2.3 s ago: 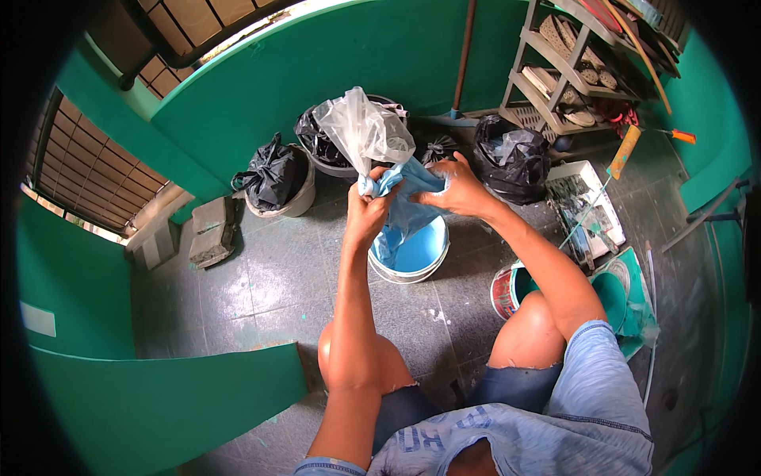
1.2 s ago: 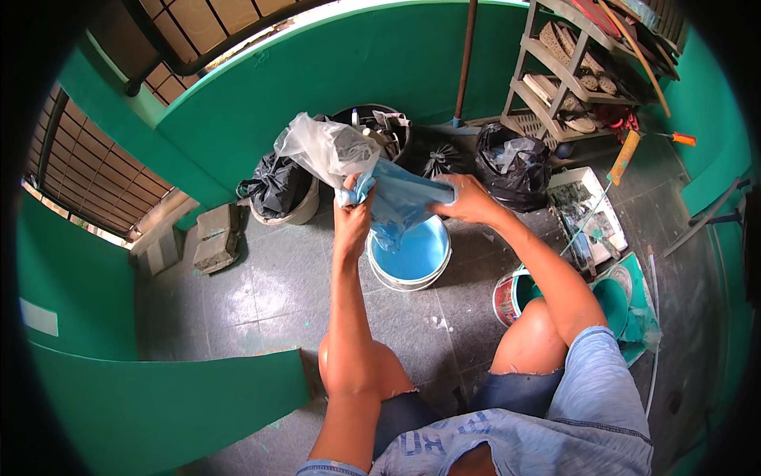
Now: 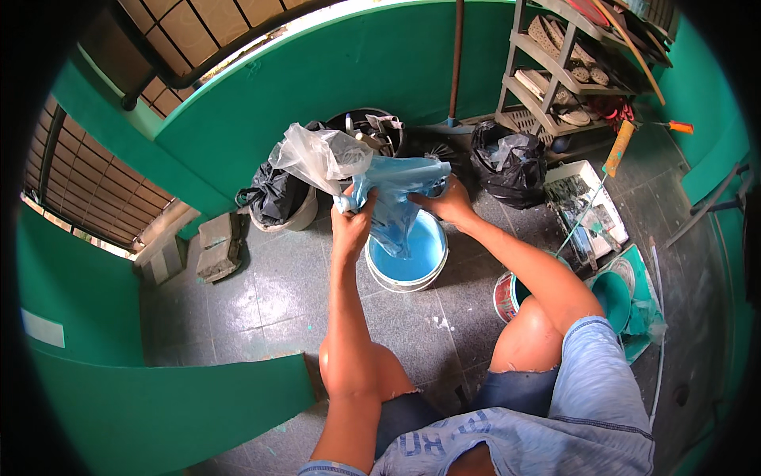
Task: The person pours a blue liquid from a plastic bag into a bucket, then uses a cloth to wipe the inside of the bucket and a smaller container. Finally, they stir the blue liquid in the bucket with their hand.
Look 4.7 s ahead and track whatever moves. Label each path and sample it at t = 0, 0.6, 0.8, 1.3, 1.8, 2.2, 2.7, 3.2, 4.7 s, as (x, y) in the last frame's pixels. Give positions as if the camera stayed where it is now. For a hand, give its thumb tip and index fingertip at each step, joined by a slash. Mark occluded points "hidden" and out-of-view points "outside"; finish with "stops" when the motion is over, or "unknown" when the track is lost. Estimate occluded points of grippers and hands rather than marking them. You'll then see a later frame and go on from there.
left hand: (374, 191)/(373, 184) (383, 194)/(381, 188) (376, 194)/(374, 188) (375, 194)/(373, 188) (357, 188)/(355, 184) (377, 210)/(359, 183) (367, 192)/(352, 176) (395, 207)/(392, 197) (390, 206)/(390, 201)
right hand: (415, 198)/(430, 173) (431, 185)/(432, 185) (429, 184)/(433, 186) (426, 196)/(426, 197) (423, 195)/(420, 185) (430, 184)/(422, 190) (410, 192)/(402, 187) (400, 216)/(400, 197) (401, 227)/(407, 187)

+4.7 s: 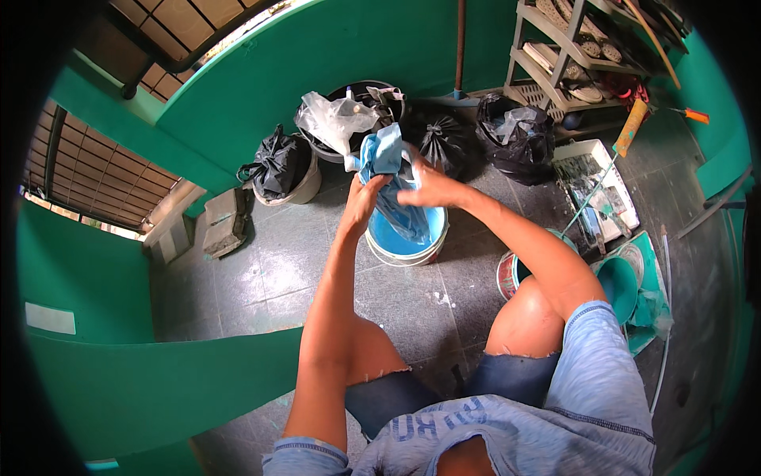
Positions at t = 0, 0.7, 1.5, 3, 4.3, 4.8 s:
clear plastic bag coated with blue paint: (378, 155) (394, 150) (441, 156) (473, 174) (473, 179) (466, 179)
left hand: (384, 178)/(385, 173) (405, 172)/(407, 173) (438, 192)/(427, 173) (445, 215)/(437, 195) (450, 213)/(445, 198) (451, 212)/(446, 200)
right hand: (396, 200)/(404, 160) (393, 197)/(388, 176) (427, 201)/(414, 189) (412, 213)/(408, 209) (418, 221)/(403, 197) (413, 216)/(396, 207)

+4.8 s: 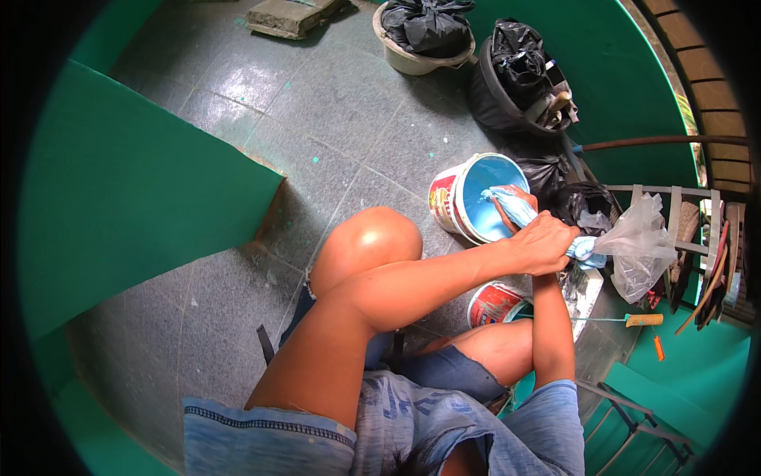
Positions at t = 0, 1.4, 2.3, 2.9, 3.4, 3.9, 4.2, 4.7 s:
clear plastic bag coated with blue paint: (585, 249) (587, 253) (590, 252) (590, 249) (588, 240) (518, 143) (501, 114) (484, 95)
left hand: (559, 256)/(562, 243) (562, 258)/(565, 244) (560, 255)/(566, 242) (562, 254)/(567, 241) (560, 245)/(568, 231) (546, 180)/(530, 169) (549, 161)/(530, 153) (527, 144)/(507, 130)
right hand: (507, 205)/(504, 185) (513, 213)/(513, 193) (511, 214)/(511, 195) (502, 203)/(518, 190) (505, 215)/(516, 198) (490, 240)/(494, 229) (486, 227)/(486, 208) (487, 220)/(490, 203)

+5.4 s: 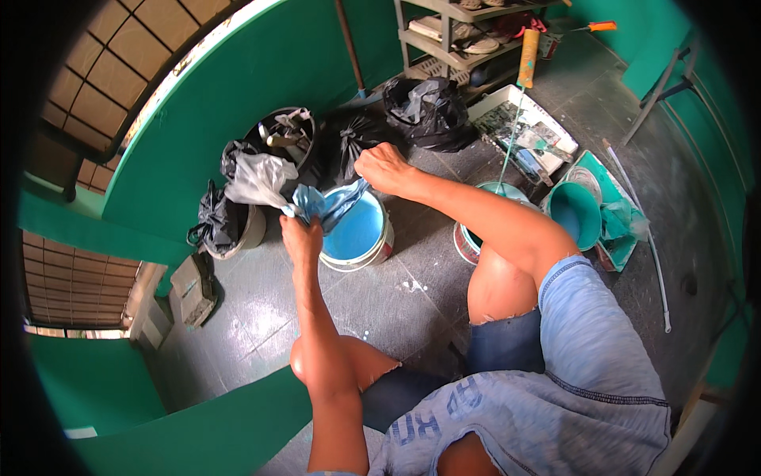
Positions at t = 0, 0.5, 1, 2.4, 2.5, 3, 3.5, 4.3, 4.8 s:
clear plastic bag coated with blue paint: (304, 200) (365, 167) (510, 139) (495, 122) stops
left hand: (312, 216)/(297, 212) (357, 180)/(377, 177) (445, 201)/(467, 177) (425, 214)/(420, 206) (423, 219)/(416, 209) (422, 227)/(418, 215) (428, 233)/(423, 219) (433, 224)/(428, 216) (572, 194)/(577, 199)
right hand: (369, 169)/(372, 169) (392, 203)/(372, 134) (509, 167)/(524, 129) (556, 234)/(562, 231) (552, 241)/(554, 239) (553, 227)/(552, 226) (548, 233)/(547, 232) (549, 221)/(550, 222) (544, 234)/(543, 229)

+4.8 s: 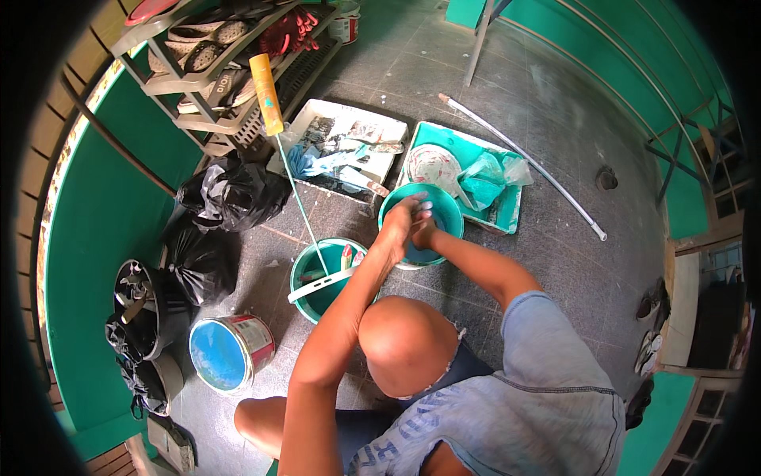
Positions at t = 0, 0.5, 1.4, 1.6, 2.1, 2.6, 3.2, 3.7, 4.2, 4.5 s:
left hand: (406, 201)/(418, 198) (401, 216)/(419, 219) (408, 222)/(413, 226) (396, 217)/(405, 218) (403, 206)/(414, 205) (407, 215)/(415, 212) (406, 216)/(412, 211) (407, 226)/(414, 225) (405, 218)/(410, 217) (400, 221)/(401, 220)
right hand: (411, 235)/(409, 229) (419, 247)/(416, 234) (412, 246)/(412, 237) (410, 245)/(404, 236) (429, 240)/(412, 217) (416, 239)/(415, 235) (411, 228)/(410, 224) (413, 234)/(411, 230) (427, 239)/(423, 237) (414, 238)/(412, 234)

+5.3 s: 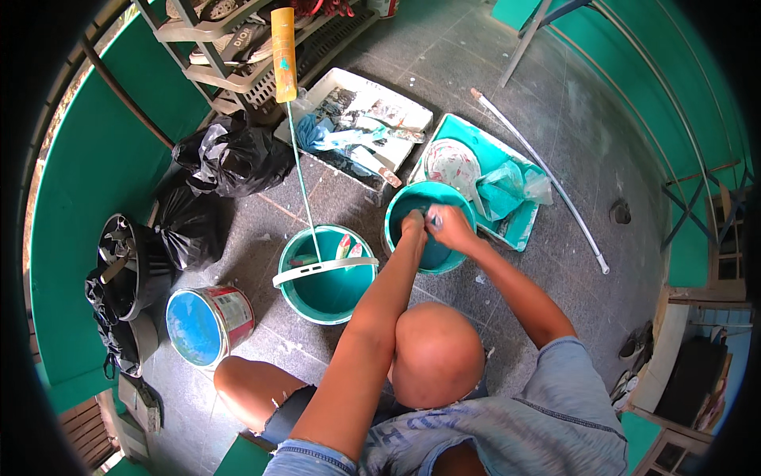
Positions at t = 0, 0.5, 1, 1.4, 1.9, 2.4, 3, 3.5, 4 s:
left hand: (416, 208)/(424, 208) (406, 208)/(411, 207) (407, 211)/(417, 207) (408, 215)/(423, 212) (410, 213)/(415, 213) (412, 211)/(419, 208) (416, 211)/(421, 208) (436, 199)/(455, 205) (421, 214)/(434, 207)
right hand: (430, 226)/(430, 222) (421, 232)/(425, 227) (422, 225)/(414, 216) (418, 229)/(414, 219) (420, 227)/(421, 227) (432, 221)/(429, 221) (433, 227)/(432, 229) (440, 194)/(434, 209) (419, 223)/(418, 209)

